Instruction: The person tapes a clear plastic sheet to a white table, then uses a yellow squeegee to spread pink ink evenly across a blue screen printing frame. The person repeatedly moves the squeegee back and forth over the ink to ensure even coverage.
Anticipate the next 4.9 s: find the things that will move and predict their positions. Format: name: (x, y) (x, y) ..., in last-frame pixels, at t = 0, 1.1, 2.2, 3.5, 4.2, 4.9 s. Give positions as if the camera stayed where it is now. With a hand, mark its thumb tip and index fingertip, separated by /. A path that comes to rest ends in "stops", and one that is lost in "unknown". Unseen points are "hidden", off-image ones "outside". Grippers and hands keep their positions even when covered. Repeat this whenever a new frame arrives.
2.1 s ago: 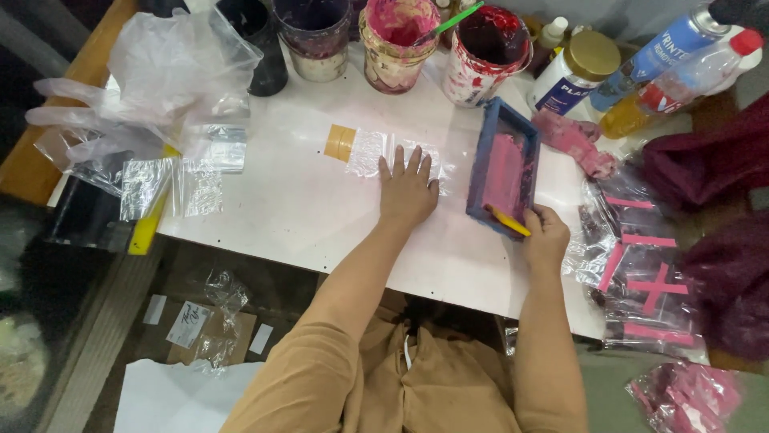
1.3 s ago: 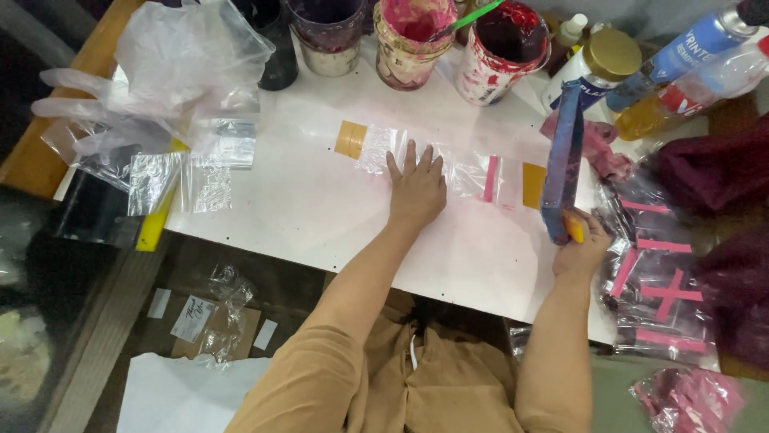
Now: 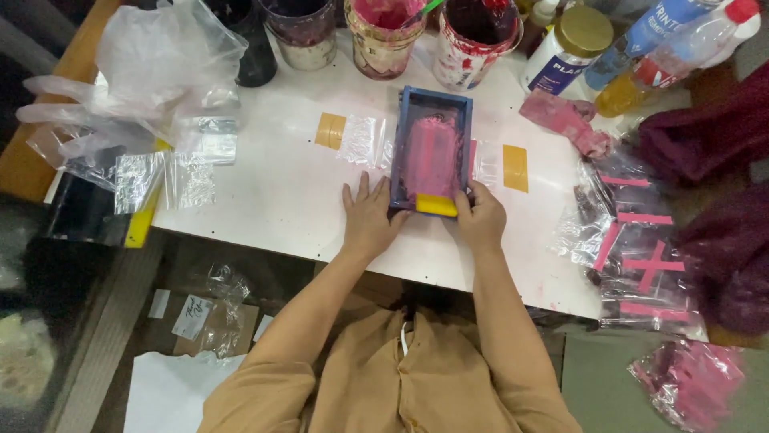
left hand: (410, 212)/(388, 180) (403, 210)/(387, 183) (406, 209)/(392, 182) (406, 206)/(389, 180) (390, 192)/(376, 165) (351, 131)/(347, 111)
right hand: (457, 192)/(462, 182) (453, 196)/(460, 180) (455, 200)/(465, 183) (450, 198)/(463, 177) (475, 191)/(475, 180) (470, 198)/(471, 185)

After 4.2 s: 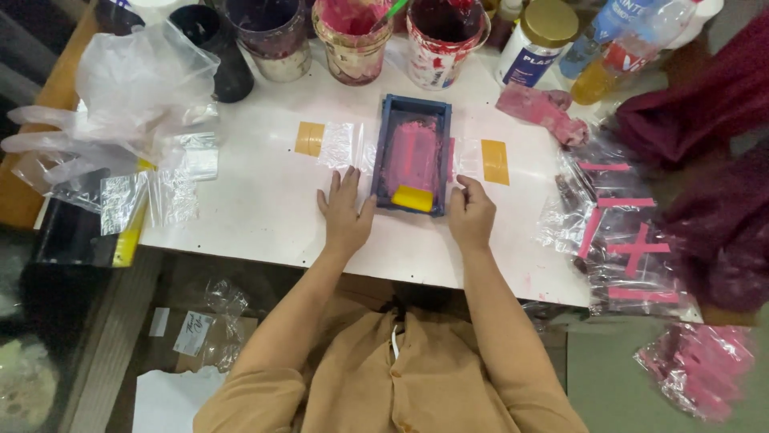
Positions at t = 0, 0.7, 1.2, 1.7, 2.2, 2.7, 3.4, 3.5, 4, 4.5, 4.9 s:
yellow squeegee: (412, 197) (412, 197) (412, 197) (412, 196) (413, 198) (419, 185) (417, 187) (416, 178) (416, 138) (418, 136) (411, 135)
left hand: (373, 196)/(358, 170) (333, 139)/(327, 119) (381, 162)/(383, 144) (386, 166)/(388, 140) (379, 163)/(385, 153) (384, 172)/(388, 150) (381, 172)/(388, 151) (382, 171)/(388, 151) (377, 165)/(383, 143) stops
right hand: (458, 189)/(457, 178) (455, 196)/(455, 183) (416, 203)/(426, 186) (417, 218)/(418, 197) (423, 215)/(417, 200) (429, 188)/(424, 185) (427, 188)/(422, 187) (430, 175)/(422, 168) (426, 142)/(424, 133) (426, 142)/(424, 134) (420, 136)/(418, 132)

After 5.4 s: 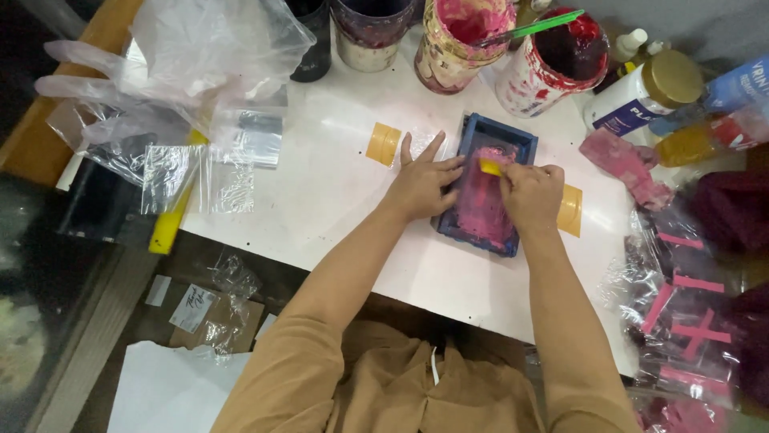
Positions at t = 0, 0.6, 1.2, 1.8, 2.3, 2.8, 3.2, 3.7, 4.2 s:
yellow squeegee: (493, 166) (501, 162) (505, 160) (502, 163) (501, 165) (490, 186) (483, 219) (494, 188) (497, 176)
right hand: (504, 173)/(504, 171) (515, 168)/(512, 165) (516, 165)/(515, 163) (512, 167)/(512, 165) (508, 168)/(509, 165) (495, 196)/(493, 193) (496, 232)/(489, 223) (505, 197)/(504, 197) (507, 182)/(507, 177)

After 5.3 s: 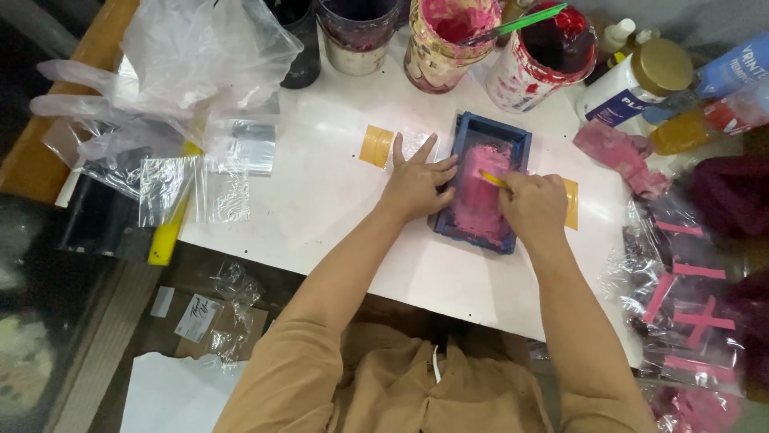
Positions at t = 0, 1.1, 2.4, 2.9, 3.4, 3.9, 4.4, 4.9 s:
yellow squeegee: (493, 180) (484, 215) (485, 210) (485, 217) (481, 209) (490, 166) (477, 207) (502, 158)
right hand: (499, 187)/(503, 184) (499, 226)/(499, 223) (495, 222)/(496, 217) (495, 229)/(497, 222) (487, 222)/(492, 220) (498, 171)/(507, 176) (485, 222)/(485, 213) (504, 168)/(513, 161)

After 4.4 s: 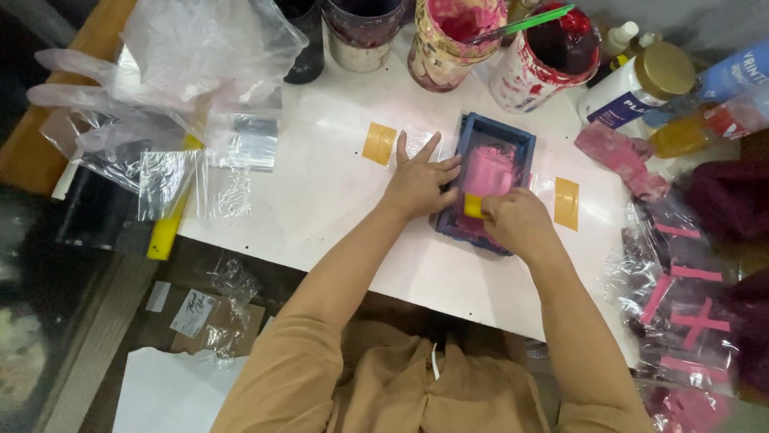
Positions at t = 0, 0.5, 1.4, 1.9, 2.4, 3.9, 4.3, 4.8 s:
yellow squeegee: (478, 207) (505, 159) (483, 196) (498, 176) (486, 177) (482, 215) (495, 174) (486, 187)
right hand: (486, 223)/(486, 213) (507, 168)/(515, 161) (492, 203)/(487, 198) (508, 184)/(506, 177) (494, 185)/(495, 189) (490, 230)/(488, 221) (506, 180)/(507, 172) (495, 196)/(495, 194)

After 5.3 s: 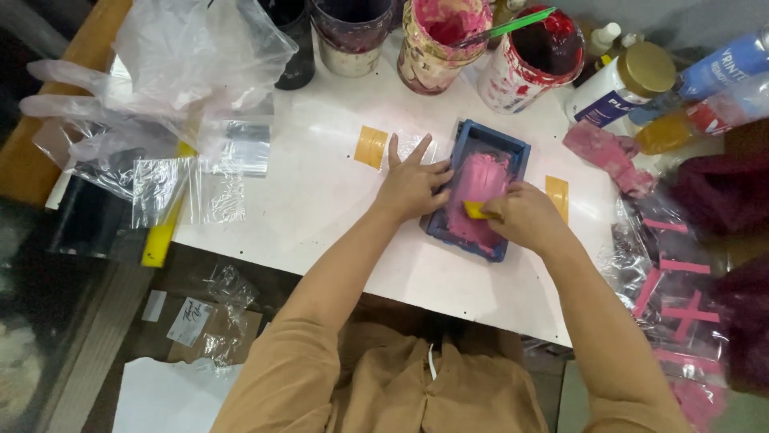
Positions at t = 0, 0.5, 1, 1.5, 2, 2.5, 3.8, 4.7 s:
yellow squeegee: (479, 210) (538, 173) (583, 212) (581, 219) (574, 201) (554, 183) (559, 201) (559, 199)
left hand: (448, 193)/(455, 175) (439, 176)/(447, 155) (441, 170)/(445, 152) (439, 183)/(439, 159) (437, 200)/(439, 177) (431, 208)/(433, 184) (428, 179)/(427, 152) (416, 182)/(413, 158)
right hand: (488, 221)/(487, 213) (544, 181)/(550, 170) (588, 221)/(597, 221) (588, 226)/(598, 226) (583, 211)/(586, 210) (564, 186)/(571, 186) (566, 203)/(574, 201) (567, 201)/(575, 199)

